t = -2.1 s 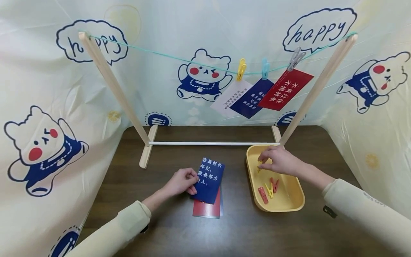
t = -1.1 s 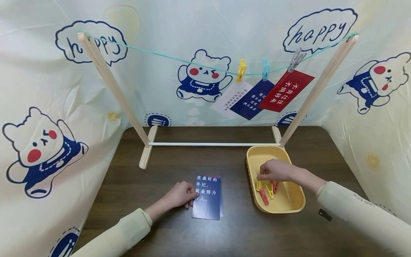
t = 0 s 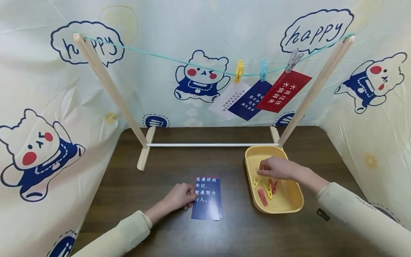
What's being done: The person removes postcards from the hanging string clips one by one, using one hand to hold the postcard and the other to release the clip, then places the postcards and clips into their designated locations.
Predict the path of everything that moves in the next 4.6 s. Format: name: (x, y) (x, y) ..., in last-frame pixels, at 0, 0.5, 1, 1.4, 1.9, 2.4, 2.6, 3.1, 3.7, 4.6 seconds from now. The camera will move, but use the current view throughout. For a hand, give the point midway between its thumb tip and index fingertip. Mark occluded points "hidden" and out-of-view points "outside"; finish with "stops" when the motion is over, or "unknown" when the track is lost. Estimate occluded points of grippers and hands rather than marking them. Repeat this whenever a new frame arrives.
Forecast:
navy postcard with four lines of large text: (206, 198) (212, 205) stops
white postcard: (228, 100) (228, 100) (228, 100) (228, 100) (228, 100) (229, 100) (230, 100) (230, 100) (228, 101) (219, 109)
left hand: (189, 199) (190, 185) (204, 142) (205, 121) (210, 105) (215, 103) (214, 104) (212, 105) (210, 106) (200, 113)
right hand: (253, 175) (255, 166) (251, 151) (254, 129) (247, 94) (233, 65) (232, 66) (234, 71) (237, 73) (242, 59)

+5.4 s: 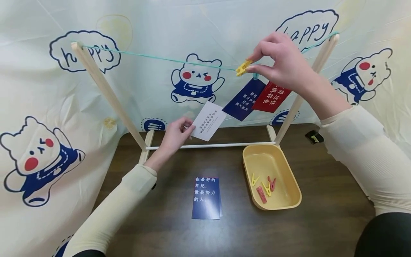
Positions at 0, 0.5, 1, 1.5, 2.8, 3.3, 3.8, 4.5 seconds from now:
white postcard: (208, 121) (205, 131) (205, 150) (207, 165) (205, 193) (206, 196) stops
yellow clothespin: (243, 68) (248, 94) (253, 121) (256, 136) (272, 183) (273, 191) stops
left hand: (189, 126) (185, 137) (185, 154) (188, 169) (187, 201) (188, 204) (188, 199) (198, 150)
right hand: (245, 66) (248, 95) (252, 122) (254, 138) (266, 179) (270, 189) (265, 185) (265, 162)

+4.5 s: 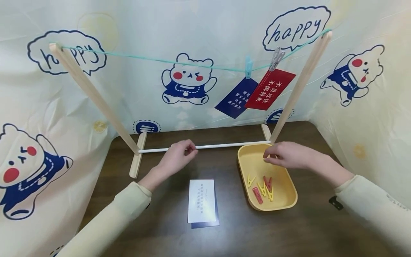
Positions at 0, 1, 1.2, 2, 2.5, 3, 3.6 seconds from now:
navy postcard with small centered text: (236, 98) (236, 98) (238, 98) (238, 99) (235, 99) (232, 103) (226, 107)
light blue clothespin: (249, 68) (249, 68) (248, 67) (250, 70) (246, 71) (247, 70) (251, 59)
left hand: (191, 152) (212, 107) (213, 107) (214, 108) (209, 108) (206, 110) (201, 114)
right hand: (260, 163) (243, 65) (239, 61) (243, 65) (241, 68) (244, 63) (249, 53)

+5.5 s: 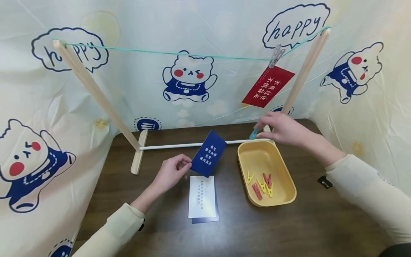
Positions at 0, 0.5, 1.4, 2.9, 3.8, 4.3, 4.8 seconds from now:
navy postcard with small centered text: (209, 153) (203, 177) (197, 188) (203, 194) stops
light blue clothespin: (255, 133) (260, 157) (270, 177) (278, 185) stops
left hand: (185, 165) (181, 184) (178, 206) (186, 204) (224, 137) (239, 102) (250, 94)
right hand: (251, 136) (254, 159) (263, 174) (265, 176) (276, 122) (279, 54) (273, 47)

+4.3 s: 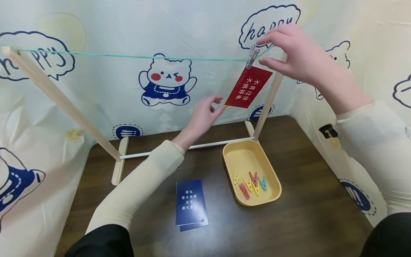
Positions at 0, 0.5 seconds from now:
left hand: (220, 104) (230, 96)
right hand: (254, 55) (249, 48)

